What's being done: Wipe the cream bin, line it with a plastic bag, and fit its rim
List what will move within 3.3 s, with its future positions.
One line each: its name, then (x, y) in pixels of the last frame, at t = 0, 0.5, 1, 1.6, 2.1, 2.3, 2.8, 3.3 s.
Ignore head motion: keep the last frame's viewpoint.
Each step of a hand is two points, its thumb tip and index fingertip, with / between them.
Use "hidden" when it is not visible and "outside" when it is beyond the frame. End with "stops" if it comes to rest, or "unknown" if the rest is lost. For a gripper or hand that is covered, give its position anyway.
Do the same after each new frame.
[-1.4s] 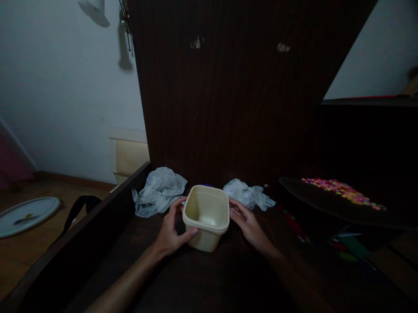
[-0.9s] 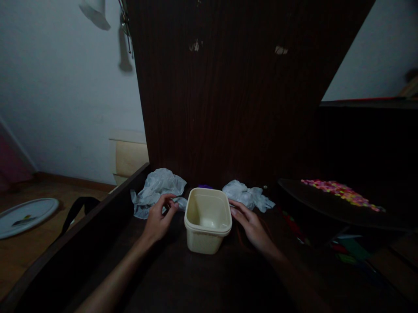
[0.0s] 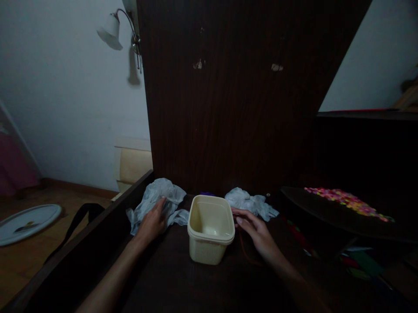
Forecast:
white plastic bag: (159, 202) (161, 203) (163, 206) (167, 197) (189, 187) (209, 188) (226, 198) (217, 217)
left hand: (163, 215)/(167, 199) (163, 201)/(153, 178) (153, 196)/(151, 181) (165, 195)/(162, 198) (196, 182)/(191, 170) (219, 206)/(208, 176) (186, 176)/(189, 179) (149, 165)/(165, 159)
right hand: (237, 217)/(231, 213) (239, 213)/(232, 209) (239, 213)/(234, 212) (243, 209)/(237, 207) (217, 191)/(216, 180) (216, 190)/(218, 182) (280, 174)/(283, 171) (305, 160)/(302, 162)

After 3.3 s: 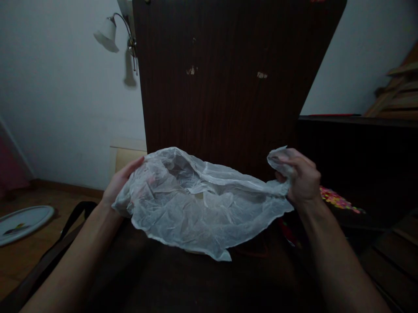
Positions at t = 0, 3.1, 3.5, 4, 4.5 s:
white plastic bag: (202, 204) (190, 225) (199, 224) (210, 220) (204, 223)
left hand: (145, 163)/(160, 157) (163, 204)/(163, 191) (196, 213)/(199, 212) (208, 231)/(212, 226) (193, 248)/(204, 246)
right hand: (280, 158)/(279, 159) (187, 233)/(191, 229) (211, 204)/(205, 200) (217, 187)/(213, 190) (215, 185)/(211, 185)

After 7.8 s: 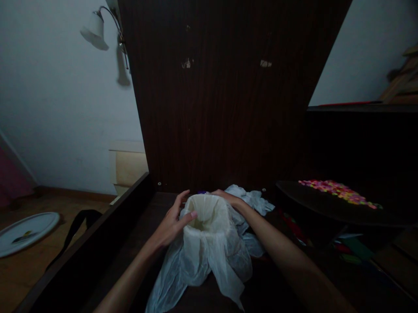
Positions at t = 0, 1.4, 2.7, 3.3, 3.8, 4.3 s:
white plastic bag: (205, 245) (206, 229) (208, 236) (208, 241) stops
left hand: (194, 211)/(190, 192) (172, 213)/(178, 214) unknown

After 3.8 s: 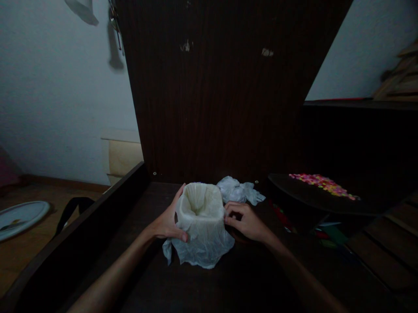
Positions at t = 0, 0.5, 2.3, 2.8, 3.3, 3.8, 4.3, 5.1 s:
brown bin rim: (245, 227) (245, 227) hidden hidden hidden hidden (247, 227) (263, 204)
left hand: (184, 243)/(184, 184) (197, 236)/(186, 184) (202, 239)/(191, 189) (201, 238)/(191, 190) (201, 239)/(191, 192) (201, 238)/(190, 190) stops
right hand: (221, 219)/(227, 224) (236, 219)/(224, 215) unknown

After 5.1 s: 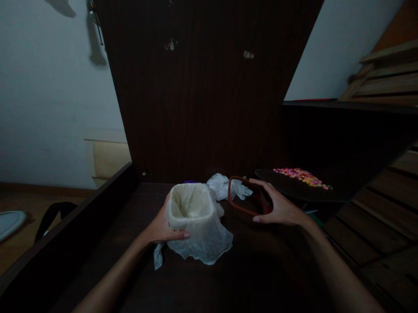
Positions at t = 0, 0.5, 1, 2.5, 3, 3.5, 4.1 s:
white plastic bag: (196, 226) (194, 230) (195, 228) (192, 233) (192, 233) (191, 222) (191, 214)
brown bin rim: (249, 197) (191, 199) stops
left hand: (190, 236)/(177, 187) (190, 237)/(178, 185) (191, 235)/(179, 187) (176, 209)/(179, 185) (175, 210)/(177, 185) (160, 234)/(167, 215) (163, 208)/(164, 200)
right hand: (253, 218)/(248, 182) (203, 229)/(191, 180) (204, 226)/(192, 183) (205, 219)/(200, 181) (207, 222)/(204, 180) (221, 227)/(216, 222) (221, 200)/(214, 193)

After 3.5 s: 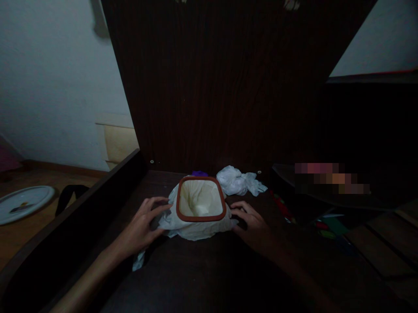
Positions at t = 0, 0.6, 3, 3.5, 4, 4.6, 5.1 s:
cream plastic bin: (201, 212) (201, 212) (196, 207) (192, 211) (178, 198) (165, 175) (167, 170)
white plastic bag: (198, 217) (199, 210) (196, 209) (192, 214) (178, 201) (166, 175) (167, 172)
brown bin rim: (201, 198) (201, 198) (196, 196) (192, 199) (177, 187) (163, 162) (165, 158)
left hand: (166, 226)/(173, 207) (169, 201)/(171, 191) (198, 235)/(180, 183) (192, 239)/(189, 195) (178, 218)/(170, 184) (169, 184)/(155, 159) (167, 181)/(159, 158)
right hand: (230, 224)/(225, 218) (232, 197)/(225, 188) unknown

